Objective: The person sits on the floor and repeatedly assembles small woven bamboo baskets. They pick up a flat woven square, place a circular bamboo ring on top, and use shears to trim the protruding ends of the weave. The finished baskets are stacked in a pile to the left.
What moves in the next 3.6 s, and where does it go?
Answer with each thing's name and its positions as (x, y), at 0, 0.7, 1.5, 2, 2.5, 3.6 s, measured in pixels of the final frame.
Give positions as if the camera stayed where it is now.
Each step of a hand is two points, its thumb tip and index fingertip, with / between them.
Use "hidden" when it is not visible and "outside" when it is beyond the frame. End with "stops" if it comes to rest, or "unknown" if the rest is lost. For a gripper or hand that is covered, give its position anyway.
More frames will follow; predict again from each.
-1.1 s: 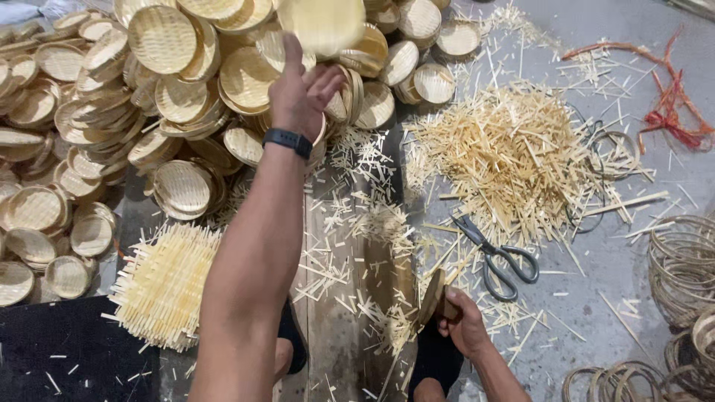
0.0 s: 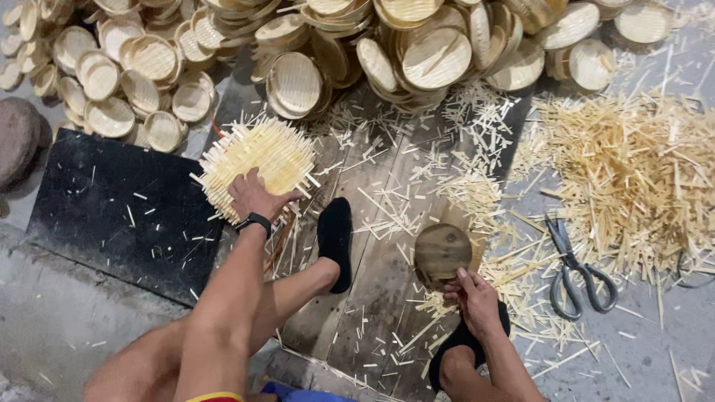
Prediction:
flat woven bamboo square: (259, 164) (360, 160) (453, 248) (461, 237) stops
thin bamboo ring: hidden hidden hidden hidden outside (569, 299)
left hand: (290, 189)/(251, 171) (321, 179)/(310, 169) (416, 246)/(410, 235) (409, 233)/(399, 220) (390, 215)/(375, 201) (525, 245)/(529, 246)
right hand: (462, 271)/(453, 275) (482, 266)/(469, 263) (466, 267)/(473, 265) (499, 280)/(510, 272) outside (582, 359)/(586, 344)

